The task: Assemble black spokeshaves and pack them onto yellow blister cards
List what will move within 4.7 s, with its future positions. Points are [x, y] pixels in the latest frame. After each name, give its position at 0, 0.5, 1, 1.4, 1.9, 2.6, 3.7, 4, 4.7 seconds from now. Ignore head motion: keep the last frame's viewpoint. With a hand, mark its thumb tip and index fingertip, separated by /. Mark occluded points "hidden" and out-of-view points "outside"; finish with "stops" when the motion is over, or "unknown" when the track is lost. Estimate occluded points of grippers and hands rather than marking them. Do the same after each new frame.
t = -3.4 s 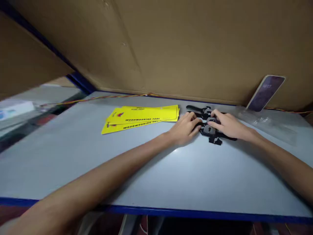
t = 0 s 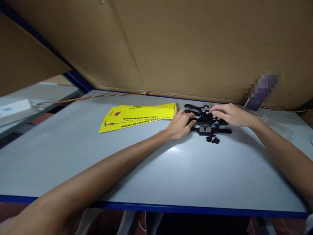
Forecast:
left hand: [195, 121]/[196, 121] [196, 118]/[198, 113] [193, 113]/[196, 106] [191, 108]/[191, 108] [192, 108]/[192, 108] [193, 109]/[194, 110] [209, 115]/[195, 108] [209, 116]/[196, 110] [211, 115]/[198, 110]
right hand: [212, 113]/[209, 116] [209, 115]/[206, 112] [208, 112]/[205, 109] [207, 110]/[201, 110] [209, 108]/[202, 109] [210, 108]/[203, 110] [213, 105]/[205, 109] [209, 108]/[209, 101] [208, 105]/[211, 109]

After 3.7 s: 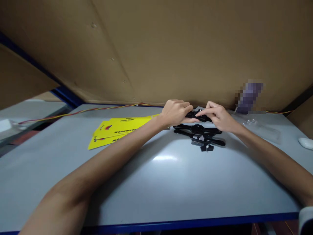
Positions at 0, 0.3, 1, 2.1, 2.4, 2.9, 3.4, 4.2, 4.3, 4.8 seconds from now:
black spokeshave: [199, 115] [197, 116] [198, 117] [199, 117] [199, 117] [198, 118] [196, 116] [192, 114] [193, 115] [194, 110]
left hand: [200, 122]/[187, 115] [201, 122]/[189, 117] [203, 121]/[191, 117] [199, 122]/[191, 118] [199, 121]/[191, 116] [192, 116]/[189, 120] [191, 119]/[190, 118] [188, 102]/[183, 113] [189, 104]/[183, 114] [187, 100]/[182, 112]
right hand: [204, 112]/[196, 116] [201, 114]/[200, 108] [200, 112]/[203, 115] [198, 118]/[202, 117] [201, 111]/[203, 116] [203, 113]/[203, 119] [199, 116]/[201, 113] [196, 115]/[199, 120] [197, 118]/[197, 123] [198, 106]/[201, 114]

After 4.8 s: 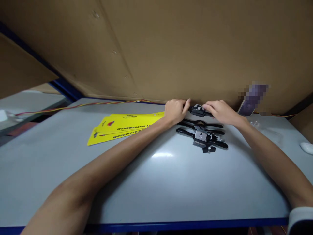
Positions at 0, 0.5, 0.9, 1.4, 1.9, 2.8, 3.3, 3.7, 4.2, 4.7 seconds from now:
black spokeshave: [197, 110] [200, 114] [199, 114] [199, 113] [199, 112] [200, 114] [201, 116] [202, 116] stops
left hand: [190, 100]/[185, 111] [195, 112]/[190, 113] [195, 113]/[189, 115] [195, 113]/[190, 114] [195, 113]/[190, 113] [195, 113]/[190, 114] [195, 113]/[190, 114] [192, 111]/[193, 110] [191, 110]/[190, 113] [193, 129]/[194, 132]
right hand: [201, 106]/[204, 114] [198, 112]/[206, 116] [198, 112]/[205, 115] [199, 114]/[207, 118] [201, 113]/[207, 113] [201, 112]/[207, 119] [202, 111]/[206, 119] [204, 113]/[206, 118] [211, 113]/[214, 112] [224, 135]/[228, 141]

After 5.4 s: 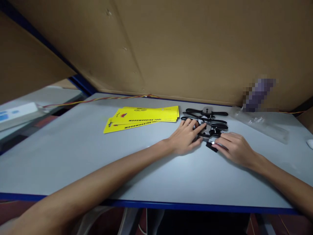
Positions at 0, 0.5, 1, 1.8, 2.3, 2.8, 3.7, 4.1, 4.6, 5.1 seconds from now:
black spokeshave: [205, 136] [206, 137] [206, 142] stops
small black cap plate: [212, 146] [212, 149] [214, 158] [211, 162] [208, 146] stops
left hand: [202, 139]/[206, 126] [201, 140]/[205, 135] [204, 147]/[205, 136] [204, 147]/[206, 137] [206, 150]/[208, 139] [204, 145]/[208, 136] [204, 144]/[208, 139] [205, 148]/[209, 137] stops
right hand: [214, 144]/[215, 146] [219, 146]/[220, 146] [219, 159]/[218, 156] [217, 159]/[213, 164] [213, 146]/[208, 147] [214, 147]/[213, 147] [212, 145]/[210, 147] [208, 147]/[214, 151] [212, 145]/[219, 151] [216, 142]/[208, 143]

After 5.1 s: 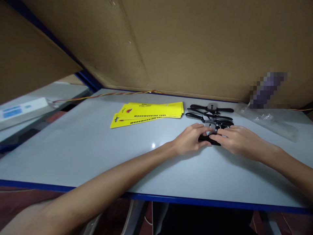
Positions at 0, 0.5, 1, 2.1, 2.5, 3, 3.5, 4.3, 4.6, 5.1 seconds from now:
left hand: [210, 143]/[214, 132] [209, 143]/[213, 132] [210, 143]/[214, 132] [210, 143]/[210, 137] [210, 143]/[210, 137] [209, 143]/[209, 135] [209, 144]/[211, 133] [209, 141]/[212, 129] [210, 141]/[209, 131] [201, 139]/[204, 132]
right hand: [222, 138]/[213, 140] [216, 145]/[217, 147] [220, 146]/[215, 144] [223, 140]/[222, 142] [223, 140]/[224, 143] [221, 136]/[216, 138] [220, 142]/[218, 142] [219, 134]/[216, 135] [213, 134]/[215, 137] [280, 103]/[283, 103]

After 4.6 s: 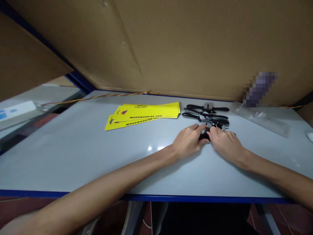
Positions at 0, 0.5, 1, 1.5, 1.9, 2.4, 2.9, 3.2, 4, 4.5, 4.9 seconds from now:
black spokeshave: [206, 134] [211, 137] [213, 136] [211, 140] [233, 128] [227, 135] [226, 137] [225, 148] [232, 136] stops
clear plastic blister shell: [260, 118] [260, 118] [251, 110] [213, 134] [234, 131] [229, 141] [227, 143] [225, 156] [230, 140] stops
yellow blister card: [148, 110] [148, 110] [148, 110] [148, 110] [148, 110] [145, 111] [145, 112] [144, 112] [169, 129] [165, 134] [166, 138]
left hand: [207, 141]/[206, 131] [198, 138]/[201, 131] [190, 130]/[193, 130] [195, 136]/[197, 139] [186, 106]/[175, 106] [164, 107]/[160, 102] [166, 107]/[163, 103] [165, 106]/[162, 102] [190, 135]/[191, 132] [197, 137]/[190, 134] [198, 141]/[192, 137]
right hand: [210, 133]/[212, 137] [272, 101]/[275, 101] [256, 114]/[260, 108] [222, 142]/[220, 126] [230, 139]/[228, 139] [229, 137]/[225, 140] [228, 135]/[223, 139] [226, 150]/[220, 149] [230, 129]/[230, 131] [232, 126]/[230, 131] [232, 126]/[231, 130]

